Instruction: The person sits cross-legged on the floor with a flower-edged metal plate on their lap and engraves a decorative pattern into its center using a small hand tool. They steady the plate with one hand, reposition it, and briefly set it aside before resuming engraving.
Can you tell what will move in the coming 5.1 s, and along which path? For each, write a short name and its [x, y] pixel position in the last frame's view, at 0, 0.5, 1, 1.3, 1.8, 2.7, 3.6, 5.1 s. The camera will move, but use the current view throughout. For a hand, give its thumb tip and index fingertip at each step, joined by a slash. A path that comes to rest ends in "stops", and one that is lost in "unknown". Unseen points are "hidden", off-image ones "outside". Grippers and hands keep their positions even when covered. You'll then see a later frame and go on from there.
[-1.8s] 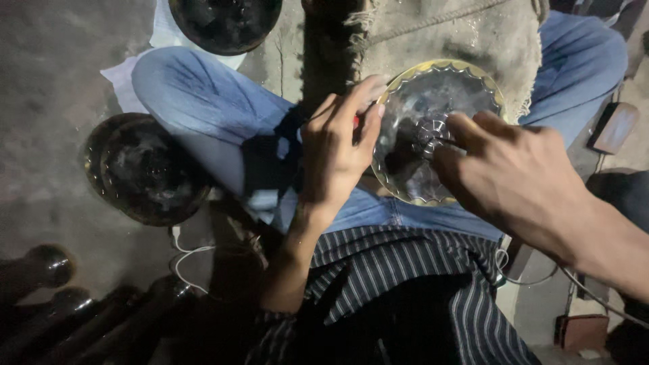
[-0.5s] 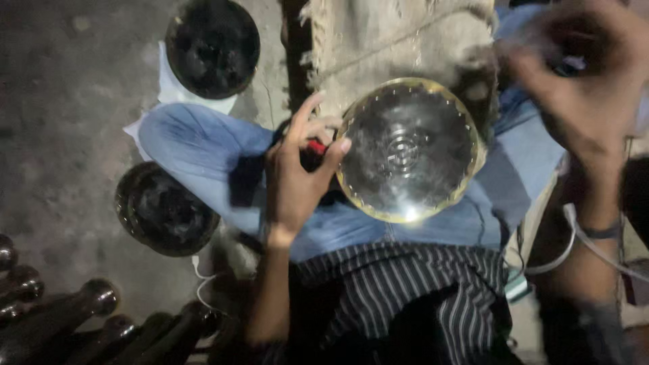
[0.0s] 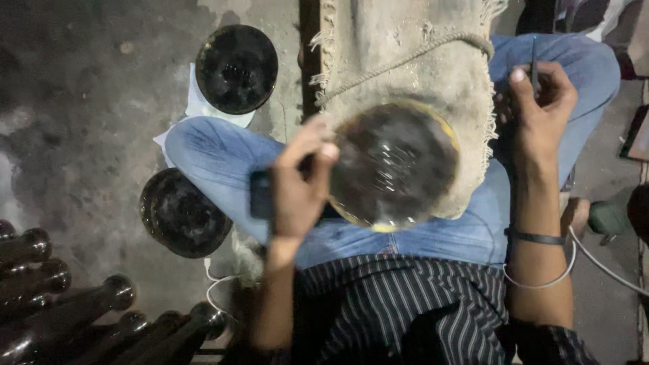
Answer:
dark round metal plate with scalloped brass rim: [390, 165] [206, 42] [235, 74] stops
dark round metal plate with scalloped brass rim: [184, 213] [184, 213] [184, 213] [184, 213] [172, 199] [386, 172] [394, 169] [394, 168]
two-pronged metal engraving divider: [534, 73] [537, 73] [536, 71] [535, 75] [539, 73] [519, 187] [431, 179] [430, 178]
left hand: [331, 145]/[324, 122] [156, 38]/[141, 19] [181, 71]/[176, 57] [164, 141]/[160, 143] [128, 194]/[128, 188] [361, 111]/[361, 105] [405, 182]/[345, 123] [413, 182]/[347, 122]
right hand: [516, 73]/[519, 82] [520, 75]/[523, 83] [517, 72]/[519, 81] [517, 75]/[520, 84] [521, 77]/[524, 85] [490, 191]/[517, 167] [422, 188]/[426, 164] [420, 193]/[427, 172]

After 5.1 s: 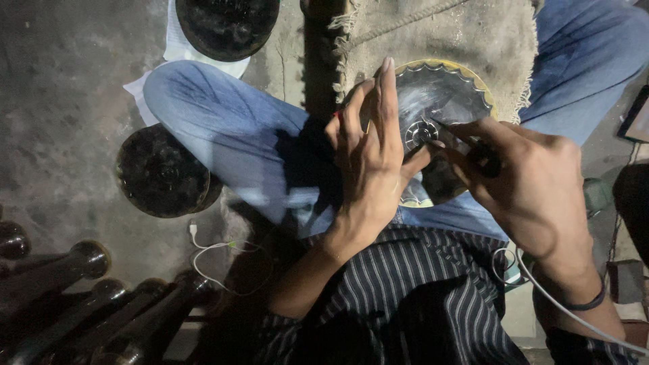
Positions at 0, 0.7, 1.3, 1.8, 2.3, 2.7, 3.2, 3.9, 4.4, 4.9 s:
dark round metal plate with scalloped brass rim: [426, 133] [425, 133] [424, 133] [427, 134] [425, 132] [425, 132] [423, 134] [423, 138] [423, 139] [394, 125]
two-pronged metal engraving divider: [467, 145] [425, 101] [438, 129] [432, 137] [428, 144] hidden hidden [588, 40] [577, 43] [580, 40]
left hand: [442, 150]/[386, 72] [376, 114]/[370, 71] [361, 115]/[355, 85] [354, 109]/[352, 83] [360, 108]/[356, 88] [362, 107]/[358, 85] [364, 110]/[356, 77] [370, 110]/[354, 73] [372, 106]/[357, 74] [342, 94]/[333, 95]
right hand: [452, 161]/[464, 139] [467, 126]/[480, 109] [433, 149]/[461, 116] [417, 160]/[416, 150] [455, 176]/[451, 157] [448, 117]/[452, 108] [445, 160]/[443, 122] [574, 42]/[570, 56] [561, 44]/[569, 51] [562, 43]/[574, 49]

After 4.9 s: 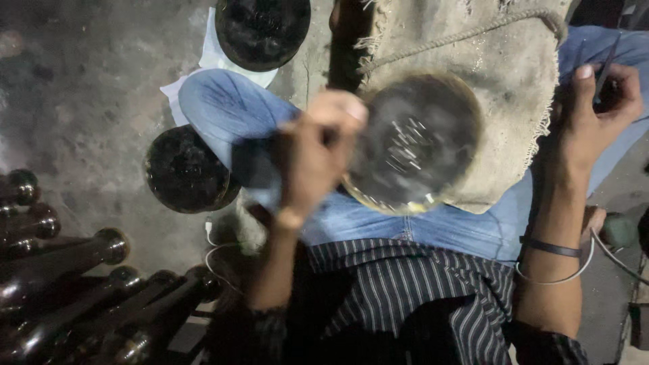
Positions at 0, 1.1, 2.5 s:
dark round metal plate with scalloped brass rim: [410, 143] [260, 16] [260, 16]
dark round metal plate with scalloped brass rim: [188, 169] [188, 169] [441, 165]
two-pronged metal engraving divider: [604, 73] [611, 76] [622, 155]
left hand: [361, 111]/[353, 112] [197, 31]/[180, 16] [410, 102]/[412, 94]
right hand: [585, 76]/[598, 81] [591, 68]/[591, 82] [607, 163]/[607, 165]

